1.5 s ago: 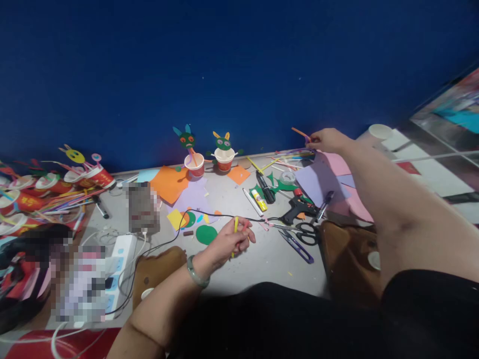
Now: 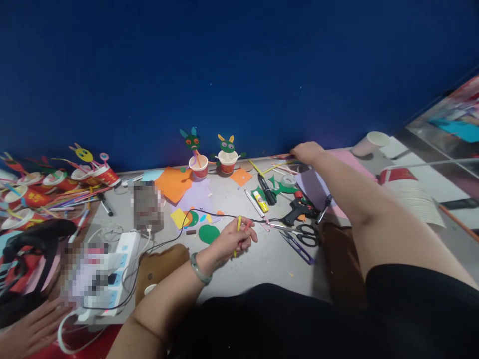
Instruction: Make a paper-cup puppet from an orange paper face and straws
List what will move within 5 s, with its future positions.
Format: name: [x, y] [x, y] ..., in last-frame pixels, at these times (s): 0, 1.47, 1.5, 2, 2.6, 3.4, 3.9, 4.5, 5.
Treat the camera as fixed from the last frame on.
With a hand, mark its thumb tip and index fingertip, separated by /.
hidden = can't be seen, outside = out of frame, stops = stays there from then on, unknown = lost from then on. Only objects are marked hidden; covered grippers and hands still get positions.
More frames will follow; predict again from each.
yellow straw: [239, 229] [229, 223] [228, 222] [229, 221] [228, 218] [225, 213] [224, 212] [224, 211] [244, 238]
purple straws: hidden [244, 217] [244, 217] [244, 216] [241, 213] [238, 211] [236, 210] [235, 205] [247, 213]
orange straw: [284, 156] [261, 209] [259, 209] hidden hidden hidden hidden hidden hidden
left hand: [255, 233]/[249, 225] [258, 217]/[247, 227] [256, 215]/[246, 227] [255, 216]/[244, 226] [249, 212]/[243, 223] [242, 211]/[241, 215] [241, 207]/[239, 214] [240, 203]/[236, 209] [248, 211]/[249, 217]
right hand: [289, 158]/[291, 156] [254, 219]/[257, 210] [257, 221]/[258, 211] [257, 235]/[267, 227] [258, 233]/[262, 220] [256, 236]/[261, 226] [251, 238]/[259, 237] [247, 270]/[245, 263] [241, 254]/[246, 251]

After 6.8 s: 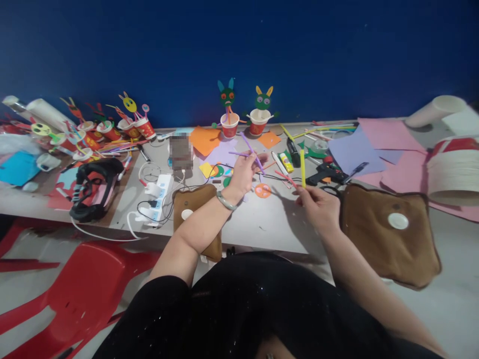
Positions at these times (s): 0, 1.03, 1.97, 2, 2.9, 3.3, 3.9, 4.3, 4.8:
yellow straw: [303, 172] [273, 168] [283, 177] [283, 178] [281, 190] [284, 194] [278, 201] [275, 191] [275, 195]
purple straws: [255, 158] [276, 174] [279, 182] [279, 182] [290, 194] [287, 196] [282, 200] [274, 193] [277, 194]
left hand: [257, 152]/[258, 154] [280, 172]/[278, 176] [290, 175]/[284, 182] [293, 176]/[284, 184] [292, 192]/[294, 196] [291, 196]/[293, 201] [295, 193]/[290, 200] [291, 183]/[283, 188] [295, 183]/[286, 191]
right hand: [295, 185]/[292, 192] [277, 179]/[290, 193] [286, 164]/[287, 176] [286, 164]/[287, 176] [278, 182]/[277, 183] [274, 187]/[273, 182] [279, 177]/[281, 180] [276, 178]/[278, 176] [280, 176]/[285, 174]

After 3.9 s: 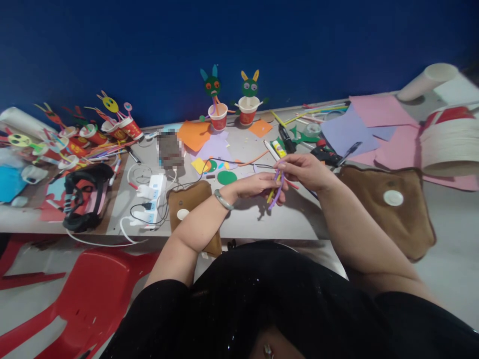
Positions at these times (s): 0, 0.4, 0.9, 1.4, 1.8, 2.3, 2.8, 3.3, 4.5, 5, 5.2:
yellow straw: [273, 190] [270, 181] [270, 185] [270, 186] [270, 186] [271, 186] [270, 181] stops
purple straws: [278, 189] [268, 183] [271, 184] [273, 189] [269, 185] stops
left hand: [290, 181]/[286, 188] [285, 171]/[278, 177] [289, 171]/[280, 180] [291, 172]/[281, 181] [285, 169]/[279, 178] [287, 163]/[280, 173] [284, 163]/[282, 170] [284, 161]/[285, 169] [285, 164]/[281, 172] [288, 165]/[284, 172] [287, 164]/[284, 170]

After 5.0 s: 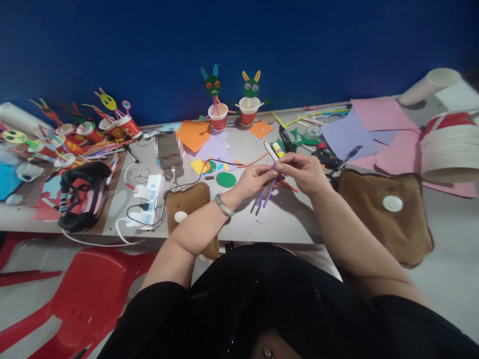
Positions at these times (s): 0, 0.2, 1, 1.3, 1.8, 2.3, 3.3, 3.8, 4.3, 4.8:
yellow straw: [269, 185] [269, 185] hidden hidden [269, 179] [267, 177] [265, 172] stops
purple straws: [269, 188] [269, 188] [268, 189] [269, 190] [269, 180] [267, 178] [264, 179] [264, 177] [264, 175] [262, 171]
left hand: [288, 168]/[283, 175] [287, 167]/[284, 173] [287, 171]/[284, 175] [292, 172]/[285, 179] [283, 165]/[280, 168] [272, 157]/[274, 160] [270, 162]/[277, 163] [271, 163]/[274, 165] [268, 159]/[271, 161] [266, 157]/[269, 157]
right hand: [271, 167]/[275, 166] [272, 167]/[275, 165] [270, 168]/[275, 167] [269, 168]/[277, 170] [284, 152]/[275, 159] [262, 173]/[269, 178] [257, 178]/[256, 184] [254, 185]/[257, 187] [253, 184]/[265, 190] [250, 185]/[261, 194]

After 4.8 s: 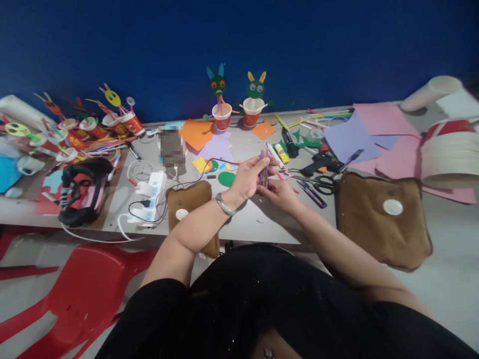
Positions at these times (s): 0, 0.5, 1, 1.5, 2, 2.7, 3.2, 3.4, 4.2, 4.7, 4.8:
yellow straw: [266, 172] [265, 169] [266, 170] [268, 179] [268, 184] hidden hidden hidden hidden hidden hidden
purple straws: [264, 172] [263, 171] [265, 172] [267, 182] [268, 187] [266, 194] [270, 201] [274, 204] [278, 184] [262, 177] [261, 177]
left hand: [269, 157]/[272, 157] [270, 157]/[272, 157] [274, 157]/[274, 159] [283, 166]/[280, 168] [285, 169]/[281, 171] [289, 177]/[286, 178] [301, 186]/[288, 191] [299, 187]/[291, 196] [295, 180]/[289, 189] [276, 162]/[274, 172] [276, 161]/[273, 172]
right hand: [252, 185]/[262, 194] [258, 180]/[263, 194] [256, 184]/[266, 195] [278, 163]/[273, 151] [279, 166]/[271, 160] [275, 170]/[279, 173] [282, 179]/[286, 181] [284, 178]/[289, 182] [281, 171]/[283, 178] [298, 138]/[315, 138] [304, 136]/[322, 135]

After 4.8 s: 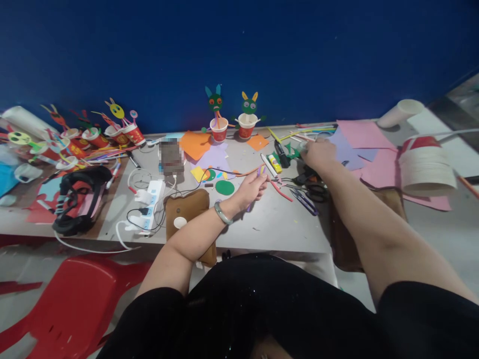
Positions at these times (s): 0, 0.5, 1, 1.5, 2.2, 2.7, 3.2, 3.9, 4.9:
yellow straw: hidden [253, 173] hidden hidden [256, 173] [252, 170] [264, 180] [287, 207] [279, 218]
purple straws: [256, 185] [253, 181] [250, 177] [251, 173] [256, 176] [253, 174] [266, 184] [288, 212] [282, 215]
roll of clear tape: [305, 149] [301, 139] [279, 164] [276, 174] [278, 175] [274, 184] [286, 173] [294, 163] [314, 149]
left hand: [270, 170]/[267, 181] [263, 167]/[260, 177] [261, 165]/[262, 170] [272, 170]/[259, 174] [276, 174]/[264, 178] [269, 170]/[260, 174] [281, 182]/[268, 186] [295, 217]/[289, 214] [280, 204]/[290, 202]
right hand: [295, 148]/[310, 148] [299, 136]/[303, 146] [277, 172]/[277, 169] [272, 179]/[275, 176] [274, 179]/[278, 178] [270, 188]/[275, 187] [276, 173]/[284, 175] [294, 161]/[297, 167] [311, 140]/[309, 148]

